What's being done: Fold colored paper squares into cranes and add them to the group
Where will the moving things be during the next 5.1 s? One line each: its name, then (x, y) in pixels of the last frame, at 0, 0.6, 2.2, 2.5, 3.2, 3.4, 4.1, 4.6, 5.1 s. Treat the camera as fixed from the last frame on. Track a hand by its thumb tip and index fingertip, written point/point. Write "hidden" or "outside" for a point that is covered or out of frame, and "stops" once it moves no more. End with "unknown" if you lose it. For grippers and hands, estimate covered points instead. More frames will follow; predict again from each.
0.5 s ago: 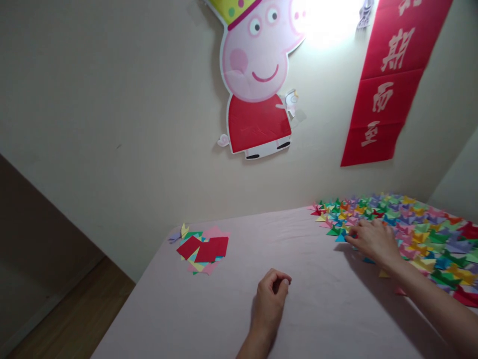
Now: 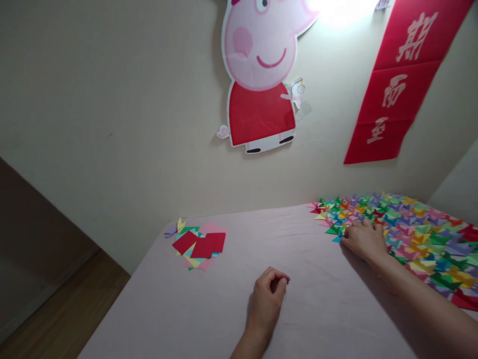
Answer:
red paper square: (203, 247) (203, 247) (207, 250) (205, 248) (261, 262) (292, 293) (306, 303) (302, 299) (303, 296)
left hand: (284, 281)/(289, 284) (285, 286)/(291, 286) (201, 263)/(205, 250) (207, 260)/(207, 251) (247, 275)/(251, 273) (280, 309)/(290, 307) (297, 345)/(297, 307) (304, 347)/(299, 313) (311, 347)/(305, 311)
right hand: (345, 236)/(348, 240) (348, 231)/(342, 227) unknown

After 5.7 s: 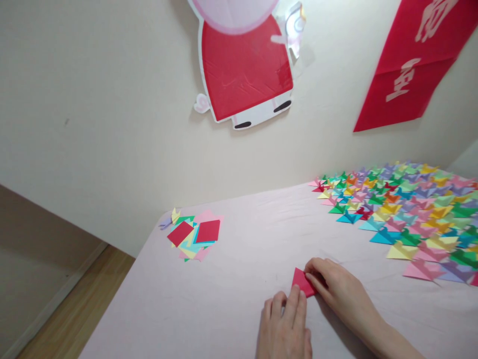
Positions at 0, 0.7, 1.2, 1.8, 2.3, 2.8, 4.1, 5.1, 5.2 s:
red paper square: (302, 282) (303, 282) (305, 282) (307, 284) (305, 286) (304, 284) (301, 295) stops
left hand: (309, 331)/(303, 293) (307, 325)/(305, 295) (311, 325)/(306, 294) (309, 327)/(308, 301) (307, 308)/(306, 300) (289, 300)/(290, 282) (276, 325)/(281, 276) (290, 328)/(284, 273) (291, 326)/(283, 274)
right hand: (310, 273)/(308, 279) (311, 272)/(308, 279) (308, 284)/(307, 281) (330, 288)/(316, 274) (321, 281)/(313, 271) (316, 287)/(308, 277) (319, 291)/(293, 270) (319, 293)/(298, 276) (320, 292)/(298, 277)

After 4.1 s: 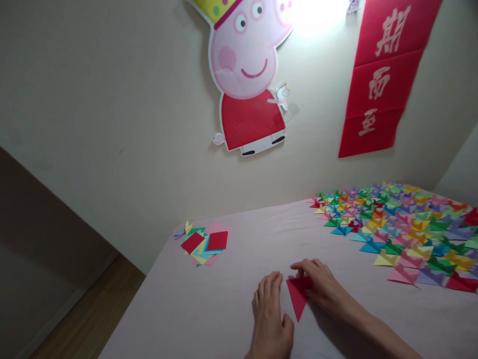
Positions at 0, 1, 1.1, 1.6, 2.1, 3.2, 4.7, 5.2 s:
red paper square: (299, 294) (299, 297) (299, 297) (300, 297) (297, 289) (289, 276) stops
left hand: (277, 322)/(281, 278) (290, 327)/(284, 277) (291, 326)/(284, 277) (295, 322)/(285, 276) (294, 325)/(292, 281) (288, 308)/(292, 282) (293, 305)/(296, 279) (295, 303)/(296, 281)
right hand: (314, 291)/(291, 272) (315, 293)/(296, 279) (315, 293)/(296, 279) (314, 295)/(295, 283) (295, 271)/(296, 281) (301, 271)/(299, 274) (297, 265)/(296, 273) (297, 268)/(295, 273)

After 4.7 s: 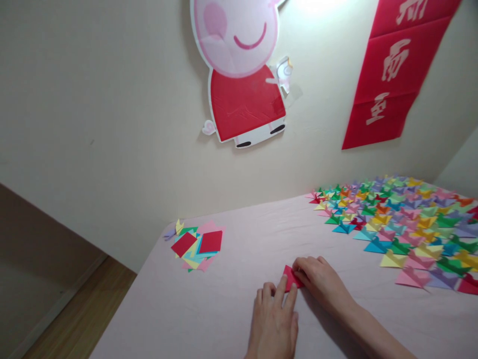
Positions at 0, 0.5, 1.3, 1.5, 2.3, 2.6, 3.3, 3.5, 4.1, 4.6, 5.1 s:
red paper square: (291, 278) (290, 278) (298, 278) (296, 279) (291, 279) (290, 280) (297, 294) (298, 293) (293, 284) stops
left hand: (295, 314)/(298, 284) (297, 313)/(297, 287) (291, 311)/(297, 301) (294, 294)/(294, 291) (272, 297)/(278, 281) (263, 311)/(272, 282) (307, 341)/(297, 291) (320, 358)/(298, 297) (310, 345)/(301, 296) (314, 349)/(298, 294) (315, 348)/(298, 292)
right hand: (298, 268)/(296, 277) (298, 273)/(296, 277) (327, 277)/(312, 265) (311, 276)/(302, 268) (307, 281)/(298, 272) (306, 281)/(296, 272) (310, 287)/(307, 299) (312, 301)/(313, 308) (298, 275)/(299, 280) (293, 272)/(295, 278) (293, 271)/(295, 277)

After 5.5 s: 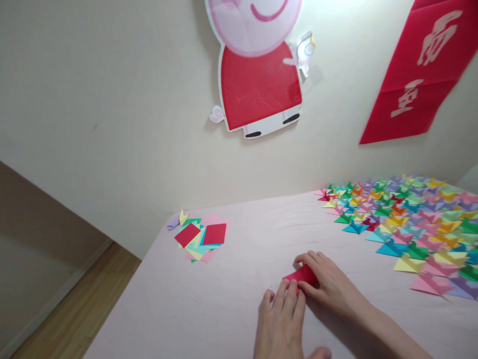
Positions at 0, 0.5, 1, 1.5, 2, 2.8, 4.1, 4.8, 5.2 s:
red paper square: (300, 277) (302, 277) (305, 279) (301, 280) (300, 278) (313, 283) (302, 270) (296, 272) (296, 272)
left hand: (334, 355)/(304, 290) (333, 356)/(305, 292) (303, 295)/(303, 294) (283, 301)/(293, 287) (293, 294)/(286, 268) (290, 290)/(307, 271) (297, 290)/(304, 293) (319, 327)/(302, 283) (318, 326)/(302, 283)
right hand: (303, 278)/(296, 269) (310, 284)/(297, 268) (322, 283)/(302, 267) (315, 281)/(301, 268) (313, 284)/(300, 268) (316, 292)/(313, 290) (324, 295)/(310, 287) (303, 261)/(306, 267) (303, 261)/(305, 266)

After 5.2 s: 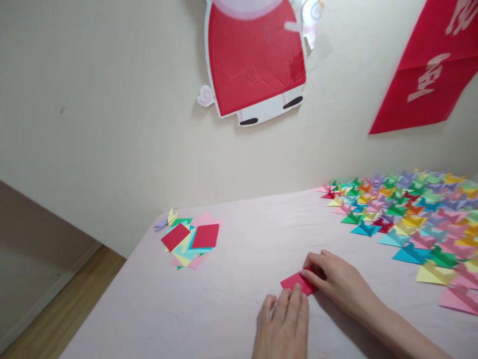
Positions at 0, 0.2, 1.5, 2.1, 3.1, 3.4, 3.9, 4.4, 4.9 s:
red paper square: (298, 282) (298, 283) (301, 282) (302, 282) (300, 285) (301, 285) (299, 294) (287, 242) (281, 245)
left hand: (326, 352)/(306, 296) (325, 347)/(306, 295) outside/(309, 296) outside/(310, 303) (274, 305)/(284, 282) (293, 304)/(289, 275) (296, 306)/(297, 286) (277, 240)/(267, 239) (270, 237)/(260, 229)
right hand: (306, 269)/(308, 276) (305, 269)/(308, 275) (306, 286)/(303, 284) (328, 285)/(310, 270) (323, 290)/(307, 276) (317, 296)/(304, 273) (310, 283)/(313, 292) (297, 235)/(295, 247) (293, 242)/(289, 229)

